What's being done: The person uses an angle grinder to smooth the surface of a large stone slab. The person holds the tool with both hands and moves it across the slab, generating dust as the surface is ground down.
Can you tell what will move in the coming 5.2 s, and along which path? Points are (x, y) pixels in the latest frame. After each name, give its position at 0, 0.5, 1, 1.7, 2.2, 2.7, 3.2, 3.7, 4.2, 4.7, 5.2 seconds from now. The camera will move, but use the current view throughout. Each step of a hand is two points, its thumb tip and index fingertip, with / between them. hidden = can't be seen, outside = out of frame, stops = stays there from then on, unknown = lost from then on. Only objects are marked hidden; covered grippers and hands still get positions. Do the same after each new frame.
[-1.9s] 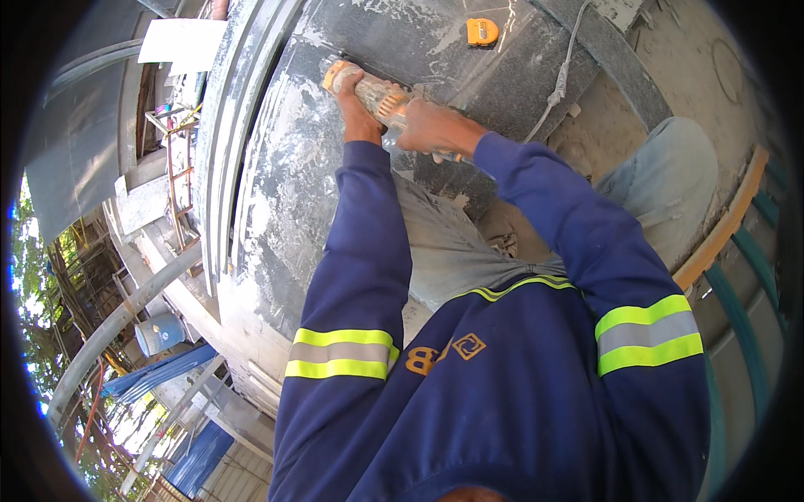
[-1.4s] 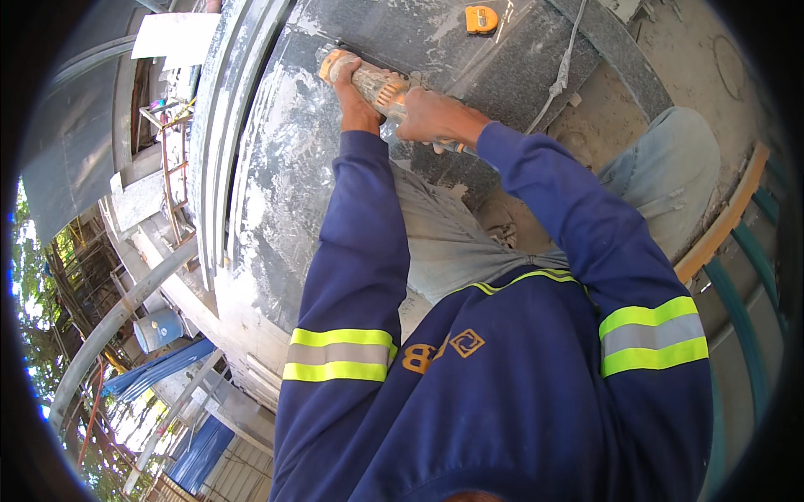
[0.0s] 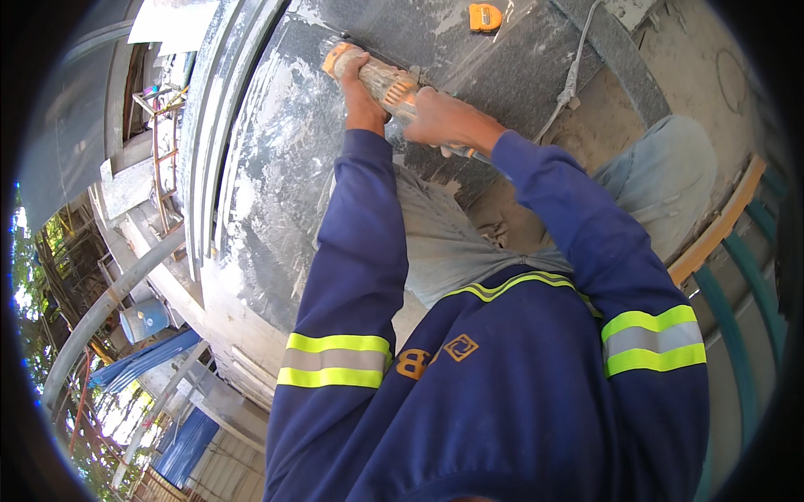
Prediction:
dusty orange angle grinder: (387, 84) (390, 87) (390, 90) (386, 86) (389, 86) (400, 94) (410, 101) (408, 99) (406, 97) (401, 95) (391, 88)
left hand: (364, 57)/(374, 59) (367, 57)/(378, 60) (367, 60)/(377, 62) (364, 59)/(378, 62) (370, 60)/(380, 63) (376, 65)/(389, 67) (388, 71)/(395, 73) (382, 67)/(393, 71) (382, 66)/(392, 70) (380, 64)/(389, 69) (373, 61)/(382, 65)
right hand: (417, 131)/(431, 120) (420, 134)/(435, 117) (420, 134)/(435, 119) (414, 133)/(429, 117) (416, 135)/(434, 118) (427, 143)/(446, 123) (438, 149)/(456, 130) (436, 142)/(452, 125) (431, 144)/(449, 126) (429, 139)/(446, 123) (419, 137)/(437, 118)

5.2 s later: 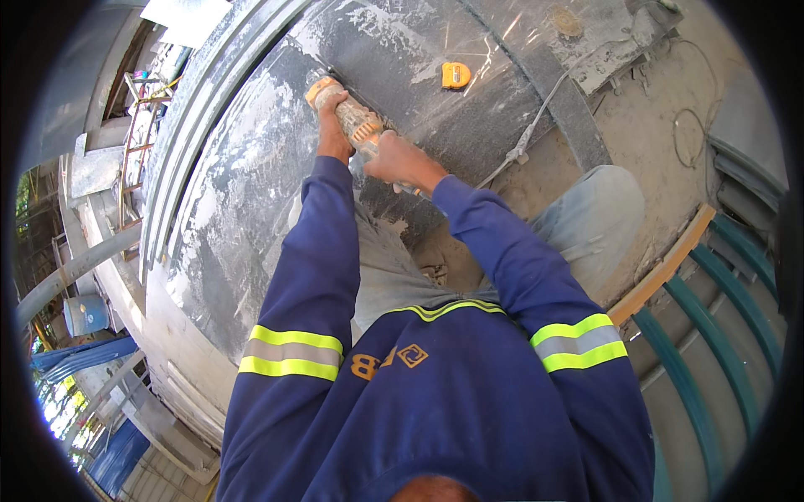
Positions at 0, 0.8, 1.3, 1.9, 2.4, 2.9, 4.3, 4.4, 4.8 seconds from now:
dusty orange angle grinder: (357, 122) (371, 134) (367, 129) (369, 130) (372, 135) (374, 135) (374, 136) (371, 134) (378, 141)
left hand: (346, 94)/(353, 99) (357, 103)/(365, 108) (353, 100)/(360, 103) (355, 100)/(363, 105) (357, 104)/(365, 108) (358, 104)/(367, 110) (359, 104)/(366, 108) (355, 102)/(363, 105) (362, 108)/(368, 111)
right hand: (374, 170)/(393, 155) (389, 181)/(409, 161) (384, 175)/(400, 168) (387, 177)/(404, 162) (391, 180)/(408, 169) (391, 183)/(410, 167) (391, 183)/(407, 174) (387, 180)/(402, 170) (397, 185)/(411, 178)

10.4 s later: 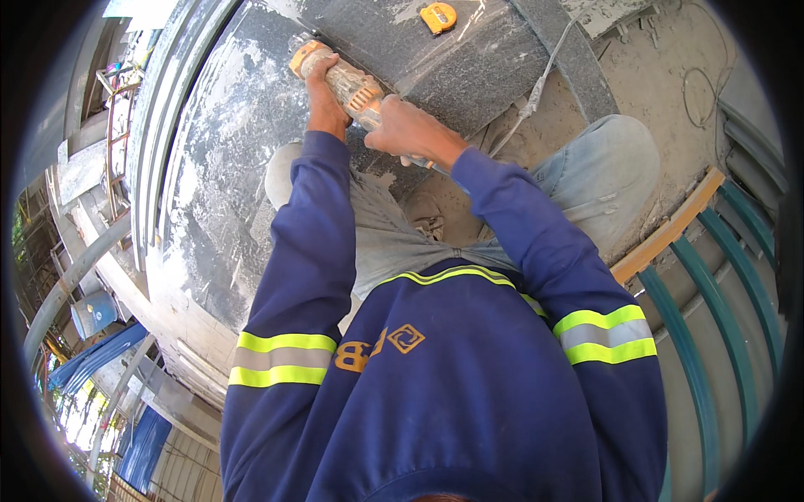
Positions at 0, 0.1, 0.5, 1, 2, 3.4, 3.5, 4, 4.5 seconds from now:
dusty orange angle grinder: (354, 89) (356, 90) (362, 96) (364, 97) (352, 87) (372, 192) (362, 211) (368, 135) (360, 98)
left hand: (336, 59)/(347, 62) (336, 59)/(346, 63) (343, 63)/(352, 66) (345, 64)/(354, 68) (329, 57)/(339, 60) (364, 175)/(359, 167) (350, 195)/(345, 186) (361, 115)/(358, 109) (347, 74)/(351, 70)
right hand: (380, 140)/(398, 126) (381, 140)/(398, 125) (387, 145)/(405, 128) (390, 148)/(410, 125) (381, 136)/(396, 113) (432, 231)/(433, 197) (425, 243)/(422, 209) (415, 185)/(425, 156) (394, 142)/(406, 118)

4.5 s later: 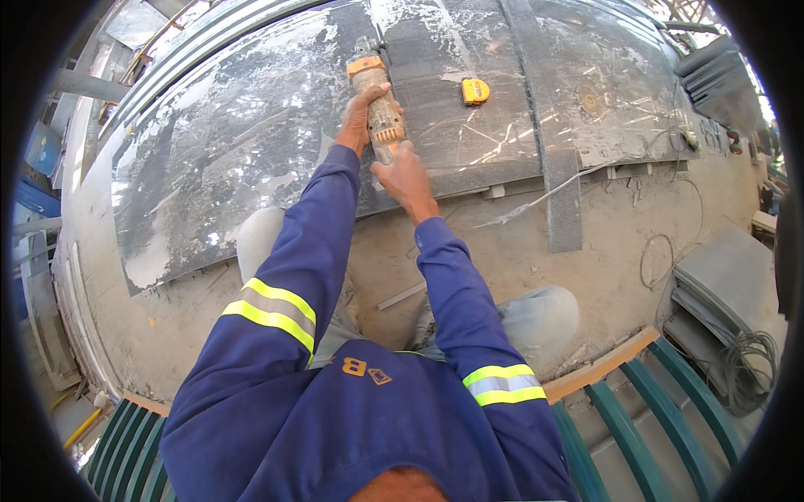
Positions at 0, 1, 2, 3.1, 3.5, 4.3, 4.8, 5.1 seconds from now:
right hand: (381, 165)/(402, 154) (376, 168)/(397, 158) (374, 167)/(397, 161) (374, 163)/(397, 161) (370, 153)/(392, 152) (377, 161)/(396, 161) stops

